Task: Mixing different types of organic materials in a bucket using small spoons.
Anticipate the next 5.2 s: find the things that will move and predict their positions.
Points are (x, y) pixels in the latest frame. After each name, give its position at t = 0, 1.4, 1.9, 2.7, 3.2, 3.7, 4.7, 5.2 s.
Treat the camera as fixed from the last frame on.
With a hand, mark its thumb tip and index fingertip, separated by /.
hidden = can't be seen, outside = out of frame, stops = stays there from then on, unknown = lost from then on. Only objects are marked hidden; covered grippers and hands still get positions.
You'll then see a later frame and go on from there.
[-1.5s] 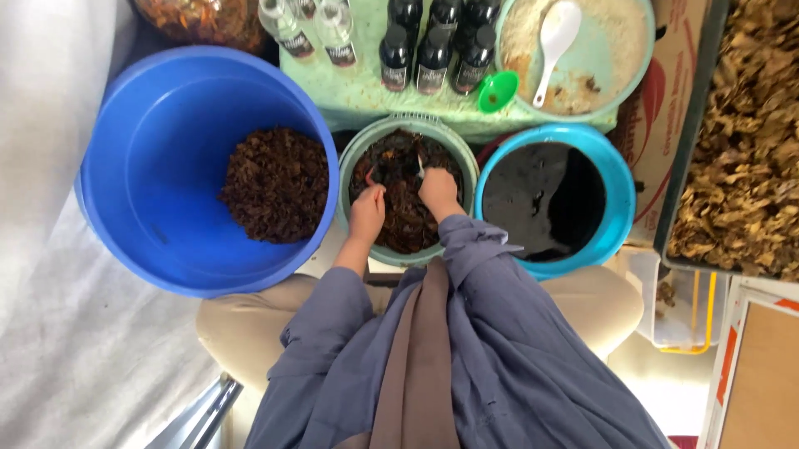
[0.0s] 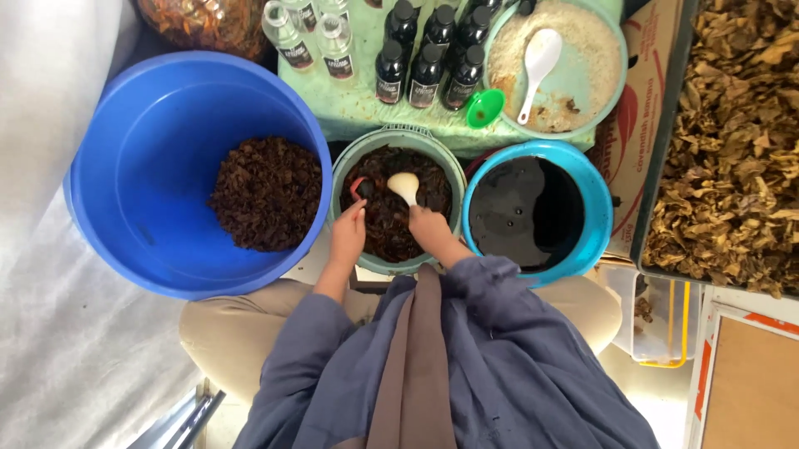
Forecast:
white plastic scoop: (406, 190) (417, 223) (411, 222) (407, 190) (412, 191) (423, 215) (525, 203) (420, 204)
small red plastic scoop: (358, 191) (372, 230) (368, 226) (373, 195) (367, 191) (371, 208) stops
left hand: (361, 211)/(365, 201) (369, 233)/(374, 233) (365, 229)/(371, 226) (362, 208)/(365, 205) (355, 198)/(361, 195) (370, 215)/(375, 212) (373, 222)/(378, 218) (368, 221)/(372, 213)
right hand: (420, 212)/(420, 217) (437, 234)/(436, 236) (423, 223)/(420, 234) (425, 203)/(426, 201) (437, 208)/(435, 204) (451, 235)/(447, 232) (530, 244)/(532, 228) (436, 219)/(438, 221)

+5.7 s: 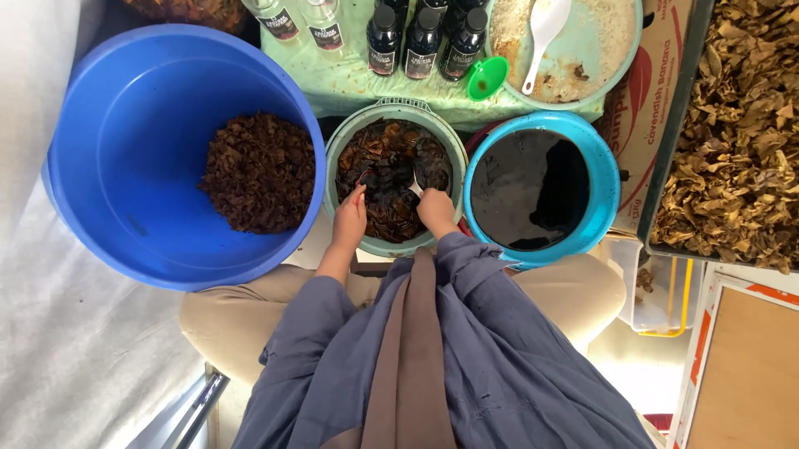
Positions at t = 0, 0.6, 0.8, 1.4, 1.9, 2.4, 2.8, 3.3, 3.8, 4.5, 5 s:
white plastic scoop: (416, 185) (413, 181) (413, 182) (411, 177) (419, 187) (429, 178) (414, 183) (419, 186) (417, 181) (457, 182) (512, 190)
right hand: (423, 191)/(425, 202) (427, 194)/(432, 197) (425, 191)/(427, 194) (442, 198)/(435, 197) (448, 209)/(442, 209) (451, 203)/(446, 199) (432, 199)/(431, 197) (432, 194)/(430, 195) (449, 204)/(442, 201) (487, 211)/(481, 207) (524, 220)/(522, 215)

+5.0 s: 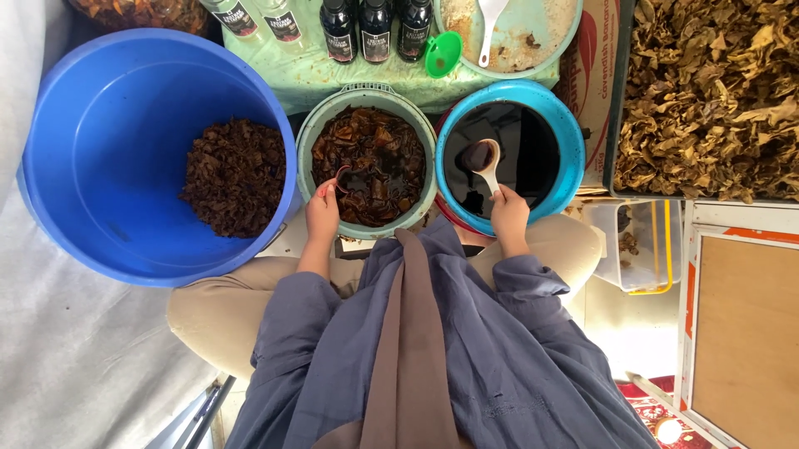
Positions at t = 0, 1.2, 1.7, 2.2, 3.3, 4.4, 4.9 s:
white plastic scoop: (486, 163) (398, 175) (403, 171) (395, 169) (462, 160) (392, 167) (396, 173)
left hand: (328, 186)/(335, 180) (341, 189)/(345, 179) (340, 188)/(343, 180) (342, 186)/(345, 178) (337, 190)/(343, 185) (349, 195)/(351, 187) (346, 195)/(349, 186)
right hand: (500, 192)/(498, 188) (407, 186)/(407, 182) (411, 186)/(412, 179) (420, 184)/(416, 182) (486, 190)/(482, 184) (406, 178)/(407, 177) (403, 179)/(404, 179)

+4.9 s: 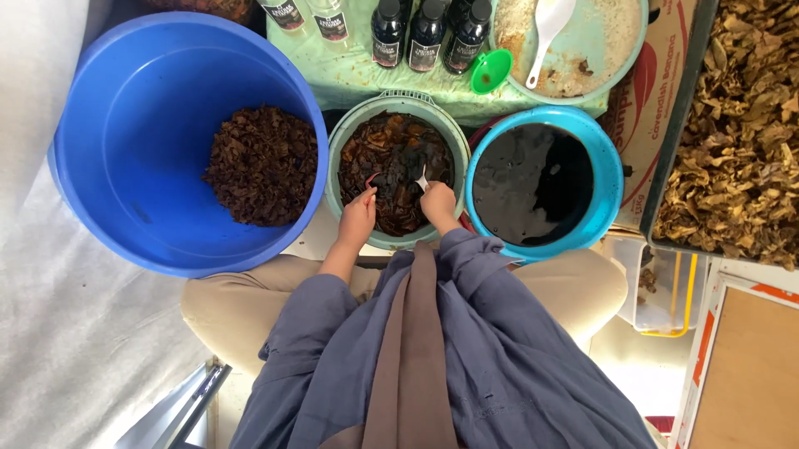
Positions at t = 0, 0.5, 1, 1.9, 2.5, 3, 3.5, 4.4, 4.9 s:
white plastic scoop: (422, 178) (427, 175) (432, 180) (527, 181) (420, 173) (420, 182) (425, 176) (480, 184) (520, 178)
right hand: (429, 185)/(430, 185) (450, 200)/(445, 195) (459, 209)/(453, 203) (534, 211)/(535, 203) (438, 188)/(439, 187) (433, 195)/(436, 196) (451, 190)/(450, 201) (507, 212)/(500, 216) (524, 213)/(525, 208)

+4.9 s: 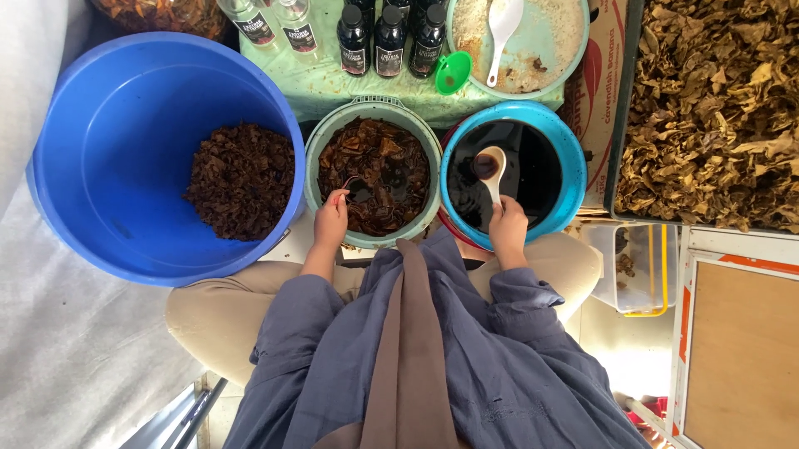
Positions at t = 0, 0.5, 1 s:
white plastic scoop: (491, 172) (478, 157) (394, 176)
right hand: (498, 205)/(498, 200) (480, 197)/(485, 184) (407, 193)/(407, 190)

